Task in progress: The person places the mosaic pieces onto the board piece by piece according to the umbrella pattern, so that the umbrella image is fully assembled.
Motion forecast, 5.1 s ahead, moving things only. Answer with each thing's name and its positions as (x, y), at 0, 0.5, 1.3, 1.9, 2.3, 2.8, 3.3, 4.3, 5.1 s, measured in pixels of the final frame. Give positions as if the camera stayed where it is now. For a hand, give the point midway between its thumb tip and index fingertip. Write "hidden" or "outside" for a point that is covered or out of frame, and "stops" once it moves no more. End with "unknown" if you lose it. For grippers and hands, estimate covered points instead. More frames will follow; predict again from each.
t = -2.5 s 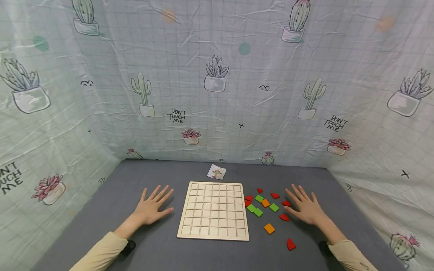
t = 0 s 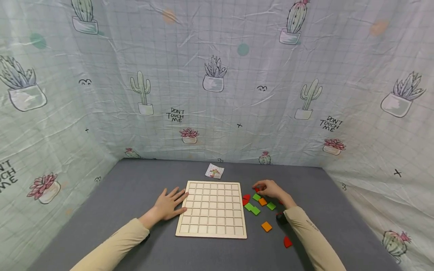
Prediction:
red triangle tile: (257, 189) (258, 188) (259, 190) (258, 191) (253, 190) (241, 187) (229, 190) (215, 192) (212, 193)
right hand: (255, 192) (256, 191) (258, 192) (257, 193) (253, 191) (241, 189) (228, 190) (214, 191) (212, 193)

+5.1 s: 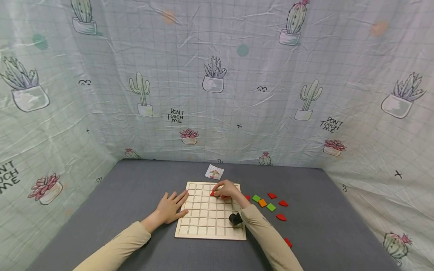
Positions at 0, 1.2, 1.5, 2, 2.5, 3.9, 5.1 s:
red quarter-circle tile: (272, 195) (272, 195) (272, 195) hidden hidden (268, 194) (262, 192)
right hand: (212, 194) (215, 191) (223, 194) (242, 196) (264, 198) (268, 195) (263, 194)

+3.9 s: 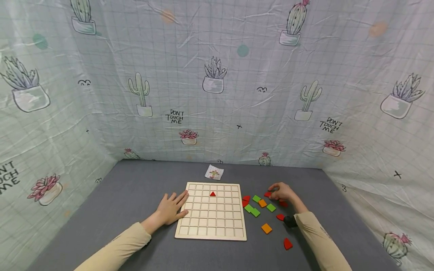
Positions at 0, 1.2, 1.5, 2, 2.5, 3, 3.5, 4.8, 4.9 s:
red quarter-circle tile: (268, 194) (262, 192) (253, 193) (236, 196) (220, 195) (210, 196) (206, 198) stops
right hand: (268, 196) (262, 194) (253, 194) (236, 196) (221, 196) (210, 198) (205, 199) stops

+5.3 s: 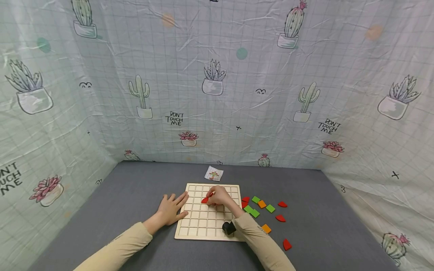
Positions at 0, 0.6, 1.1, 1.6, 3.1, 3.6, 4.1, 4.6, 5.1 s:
green square tile: (255, 213) (255, 213) (255, 213) (255, 213) (256, 215) (256, 214) (253, 210) (241, 204) (229, 202)
right hand: (205, 202) (211, 200) (231, 199) (248, 205) (257, 216) (257, 216) (254, 211) (242, 206) (231, 203)

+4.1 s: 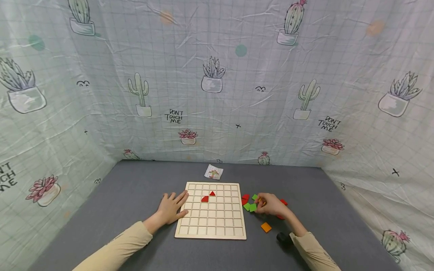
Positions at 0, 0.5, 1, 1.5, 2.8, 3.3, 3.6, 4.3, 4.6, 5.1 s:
green square tile: (252, 208) (241, 202) (229, 200) (220, 199) (212, 199) stops
right hand: (254, 209) (242, 204) (230, 201) (220, 199) (214, 200) (214, 200) (214, 200) (220, 197) (232, 199) (255, 205)

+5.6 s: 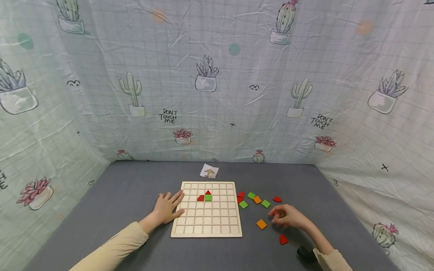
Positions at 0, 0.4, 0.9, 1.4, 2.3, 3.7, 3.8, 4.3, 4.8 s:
red quarter-circle tile: (283, 239) (283, 239) (283, 239) (280, 233) (280, 235) (266, 219) (263, 217) (249, 208) (235, 204)
right hand: (270, 219) (284, 234) (285, 241) (283, 236) (280, 238) (265, 222) (262, 219) (247, 210) (233, 206)

